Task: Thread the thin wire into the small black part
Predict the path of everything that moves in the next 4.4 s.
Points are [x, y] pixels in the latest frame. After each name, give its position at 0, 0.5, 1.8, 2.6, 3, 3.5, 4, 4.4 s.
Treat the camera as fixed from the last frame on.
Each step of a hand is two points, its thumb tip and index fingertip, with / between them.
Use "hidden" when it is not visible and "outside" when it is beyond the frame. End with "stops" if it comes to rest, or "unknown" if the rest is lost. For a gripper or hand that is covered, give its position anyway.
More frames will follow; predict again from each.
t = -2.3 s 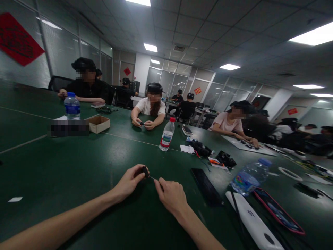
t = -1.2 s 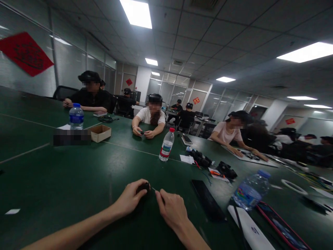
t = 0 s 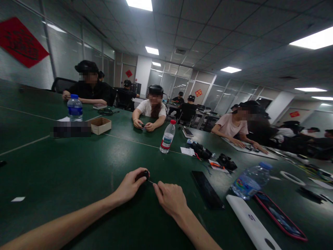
thin metal tool with black handle: [153, 183] [161, 177] [154, 184] [153, 183] [154, 183] [154, 182] [154, 183] [161, 177]
right hand: [155, 185]/[159, 192] [162, 178]/[161, 187] [156, 184]/[159, 191] [155, 185]/[159, 192] [156, 184]/[159, 192] [157, 183]/[159, 190] [156, 184]/[159, 191] [162, 178]/[161, 189]

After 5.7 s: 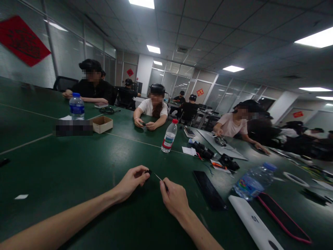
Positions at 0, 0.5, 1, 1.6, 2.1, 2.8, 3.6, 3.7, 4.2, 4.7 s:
thin metal tool with black handle: [161, 181] [160, 181] [154, 175] [156, 183] stops
left hand: [149, 174]/[150, 172] [148, 171]/[150, 168] [145, 167]/[148, 165] [148, 171]/[150, 164] [150, 175]/[151, 168] [150, 175]/[149, 170] [150, 177]/[147, 170] [149, 177]/[146, 170] [150, 178]/[149, 170] [149, 175]/[148, 169]
right hand: [162, 182]/[162, 189] [162, 184]/[160, 185] [159, 183]/[156, 173] [159, 185]/[158, 187] [158, 185]/[162, 190] stops

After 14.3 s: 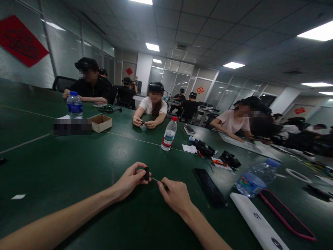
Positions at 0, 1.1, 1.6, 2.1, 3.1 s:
small black plastic part: [146, 174] [147, 173] [145, 172] [148, 177] [137, 177]
thin metal tool with black handle: [159, 181] [157, 184] [156, 182] [161, 173] [172, 168]
left hand: [146, 170]/[146, 167] [148, 175]/[146, 169] [147, 173]/[142, 169] [152, 177]/[146, 174] [141, 172]/[141, 170]
right hand: [160, 182]/[162, 187] [159, 185]/[162, 189] [158, 183]/[161, 189] [163, 174]/[162, 180] [173, 169]/[170, 179]

